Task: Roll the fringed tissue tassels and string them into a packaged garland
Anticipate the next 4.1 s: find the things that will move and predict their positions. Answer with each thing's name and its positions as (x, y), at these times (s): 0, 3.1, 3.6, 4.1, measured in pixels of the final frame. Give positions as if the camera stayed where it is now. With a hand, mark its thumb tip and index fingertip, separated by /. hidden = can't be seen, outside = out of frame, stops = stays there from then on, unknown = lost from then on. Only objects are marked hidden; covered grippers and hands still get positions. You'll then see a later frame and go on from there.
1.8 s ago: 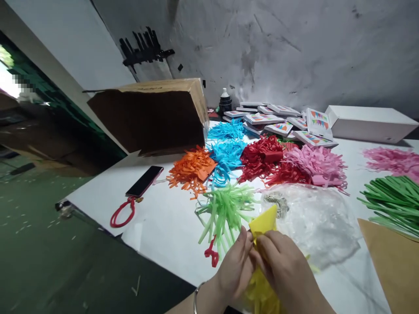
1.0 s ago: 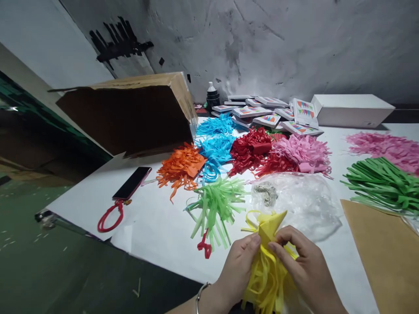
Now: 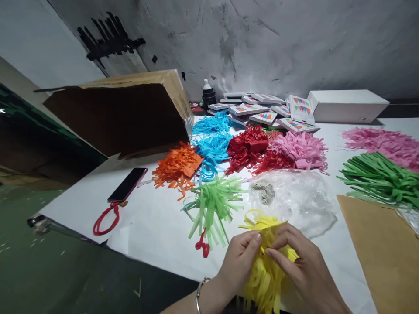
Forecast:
stack of yellow fringed tissue: (267, 257) hidden hidden (338, 168)

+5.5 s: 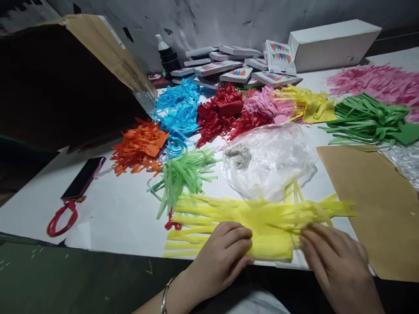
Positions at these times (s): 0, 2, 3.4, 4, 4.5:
yellow fringed tissue tassel: (262, 225) (264, 226) (257, 212) (256, 214) (256, 219)
left hand: (250, 255)/(255, 250) (251, 256)/(258, 253) (240, 205)/(236, 215) (244, 224)/(252, 223) (241, 231)/(248, 231)
right hand: (309, 242)/(306, 232) (309, 275)/(282, 258) (277, 210)/(268, 205) (266, 226)/(258, 223) (274, 232)/(263, 229)

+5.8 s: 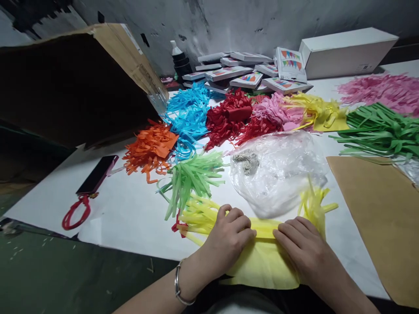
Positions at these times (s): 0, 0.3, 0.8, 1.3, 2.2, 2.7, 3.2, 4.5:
yellow fringed tissue tassel: (264, 229) (266, 227) (263, 227) (259, 226) (271, 227) (277, 205) (299, 187) (300, 199)
left hand: (252, 230)/(256, 234) (247, 224)/(245, 232) (255, 229)/(257, 234) (255, 227)/(254, 233) (261, 229)/(256, 235) (266, 252)/(272, 237) (289, 217)/(303, 211) (283, 199)/(293, 198)
right hand: (285, 236)/(273, 236) (286, 230)/(283, 236) (277, 233)/(267, 234) (273, 231)/(269, 243) (287, 235)/(275, 238) (310, 223)/(299, 214) (352, 232)/(306, 211) unknown

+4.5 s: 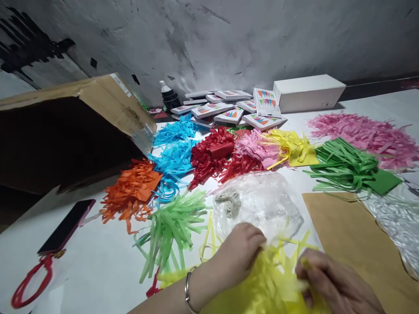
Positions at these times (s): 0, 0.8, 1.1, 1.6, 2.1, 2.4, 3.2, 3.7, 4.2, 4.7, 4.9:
yellow fringed tissue tassel: (278, 253) (269, 257) (269, 257) (270, 256) (265, 265) (267, 279) (248, 305) (176, 230) (175, 219) stops
yellow fringed tissue tassel: (245, 301) (245, 301) (245, 301) (245, 301) (245, 301) (245, 301) (245, 301) (237, 298) (255, 290) (252, 295) (244, 292)
left hand: (263, 254)/(272, 252) (248, 220)/(254, 224) (253, 223)/(258, 226) (260, 219)/(262, 222) (269, 245)/(266, 251) (269, 272)/(266, 279) outside (155, 274)/(147, 255) outside/(244, 312) outside (227, 283)/(230, 290)

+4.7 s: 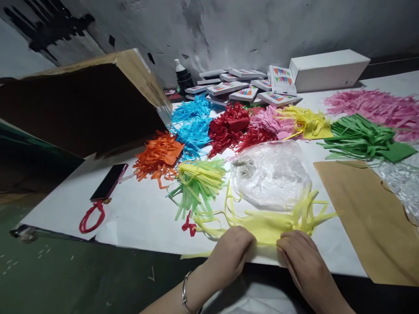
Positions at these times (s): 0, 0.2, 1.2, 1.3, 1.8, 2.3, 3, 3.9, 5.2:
yellow fringed tissue tassel: (267, 227) (260, 228) (260, 225) (260, 226) (258, 223) (256, 221) (259, 229) (255, 232) (268, 243)
left hand: (248, 242)/(256, 246) (245, 221)/(247, 227) (251, 234)/(254, 236) (247, 231)/(250, 233) (244, 213)/(241, 220) (249, 221)/(252, 224) (244, 223)/(243, 229) (252, 228)/(252, 234) (273, 243)/(267, 249)
right hand: (285, 246)/(277, 249) (273, 224)/(275, 235) (272, 235)/(266, 238) (276, 234)/(271, 239) (274, 218)/(273, 219) (261, 226)/(258, 224) (278, 233)/(275, 236) (265, 234)/(258, 236) (282, 241)/(270, 237)

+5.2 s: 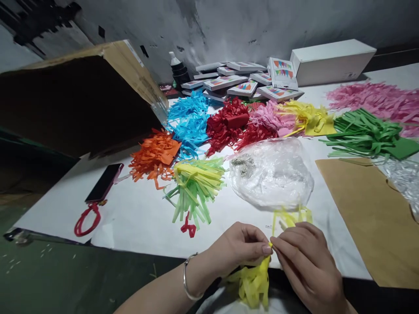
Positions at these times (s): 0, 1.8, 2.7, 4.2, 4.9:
yellow fringed tissue tassel: (270, 249) (288, 205) (280, 230) (188, 168) hidden
clear plastic bag: (271, 174) (271, 174) (271, 174) (271, 170) (268, 164)
left hand: (275, 250)/(268, 254) (288, 190)/(282, 188) (280, 219)/(277, 212) (247, 152)/(252, 158) (286, 129)/(285, 125)

